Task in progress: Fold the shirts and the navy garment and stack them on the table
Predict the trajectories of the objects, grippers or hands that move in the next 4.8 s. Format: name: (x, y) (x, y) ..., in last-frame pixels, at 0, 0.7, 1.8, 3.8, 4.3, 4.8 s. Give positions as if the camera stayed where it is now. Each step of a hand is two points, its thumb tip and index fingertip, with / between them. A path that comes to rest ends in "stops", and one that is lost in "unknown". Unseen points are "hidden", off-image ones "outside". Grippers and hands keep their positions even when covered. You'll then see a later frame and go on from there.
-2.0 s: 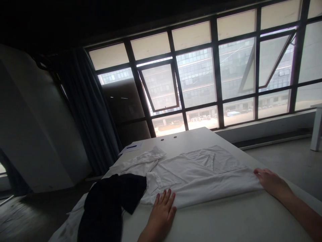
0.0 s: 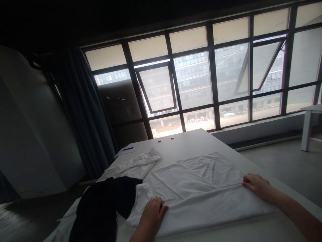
white shirt: (199, 192) (198, 190) (199, 207) (204, 208) stops
left hand: (166, 205)/(164, 208) (185, 222)/(184, 199) (157, 234)/(160, 217) (157, 204)/(159, 190) (185, 200)/(188, 195) (183, 196)/(189, 193)
right hand: (243, 183)/(245, 185) (202, 215)/(195, 194) (251, 204)/(256, 208) (254, 186)/(254, 191) (250, 181)/(249, 183) (248, 179)/(246, 179)

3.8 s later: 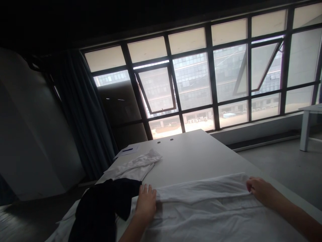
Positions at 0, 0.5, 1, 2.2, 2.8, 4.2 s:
left hand: (155, 205)/(158, 192) (183, 202)/(186, 197) (181, 198)/(187, 195) (184, 200)/(187, 198) (185, 202)/(184, 188) (182, 202)/(175, 188)
right hand: (251, 187)/(251, 192) (247, 182)/(246, 184) (246, 180)/(244, 180) (250, 184)/(248, 186) (212, 188)/(208, 179) (214, 188)/(210, 178)

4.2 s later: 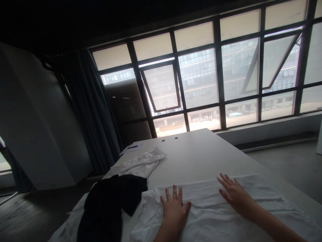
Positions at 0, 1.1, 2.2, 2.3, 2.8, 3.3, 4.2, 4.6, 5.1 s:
white shirt: (209, 211) (209, 211) (211, 210) (211, 210) (211, 210) (212, 211) (210, 211) (211, 208) (208, 202)
left hand: (188, 202)/(181, 188) (154, 190)/(153, 192) (173, 196)/(167, 184) (174, 196)/(167, 184) (201, 209)/(196, 192) (201, 216)/(192, 190) (174, 198)/(159, 186) (222, 232)/(212, 201) (212, 217)/(199, 193)

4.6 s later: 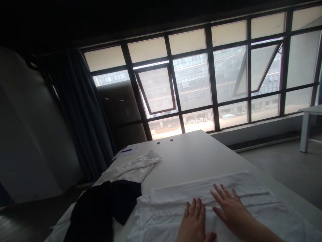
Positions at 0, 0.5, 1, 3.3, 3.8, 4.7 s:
white shirt: (205, 210) (202, 204) (202, 204) (200, 199) (200, 200) (203, 206)
left hand: (216, 234)/(206, 203) (205, 219)/(194, 195) (202, 217)/(190, 194) (193, 210)/(195, 204) (211, 232)/(210, 209) (193, 212)/(194, 203)
right hand: (213, 207)/(209, 192) (211, 209)/(206, 190) (239, 186)/(240, 177) (252, 180)/(256, 184) (231, 184)/(233, 182) (245, 177)/(250, 180)

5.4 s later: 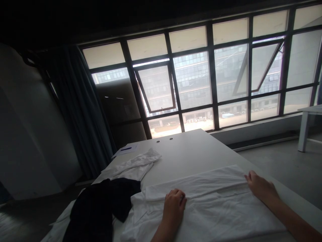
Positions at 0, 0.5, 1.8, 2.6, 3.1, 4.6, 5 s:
white shirt: (201, 204) (202, 205) (204, 207) (204, 210) (204, 210) (208, 198) (199, 197)
left hand: (184, 199)/(186, 199) (183, 196)/(187, 198) (196, 209)/(194, 198) (202, 219)/(199, 206) (174, 204)/(165, 188) (189, 214)/(189, 198) (188, 227)/(186, 211)
right hand: (247, 176)/(249, 180) (250, 179)/(248, 180) (217, 187)/(212, 178) (216, 189)/(212, 177) (243, 181)/(242, 173) (209, 196)/(208, 184) (207, 218)/(202, 194)

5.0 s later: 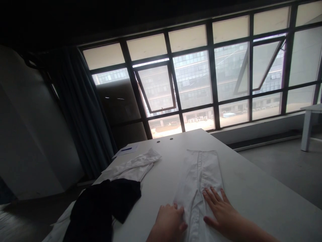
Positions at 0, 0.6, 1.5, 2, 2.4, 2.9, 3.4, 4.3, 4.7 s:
white shirt: (199, 198) (192, 196) (191, 198) (191, 198) (188, 194) (186, 190) (187, 192) (185, 186) (185, 181)
left hand: (187, 229)/(185, 213) (187, 210)/(186, 197) (177, 241)/(181, 214) (183, 230)/(186, 227) unknown
right hand: (206, 220)/(201, 195) (203, 193)/(198, 191) (222, 219)/(212, 205) (216, 223)/(211, 216) unknown

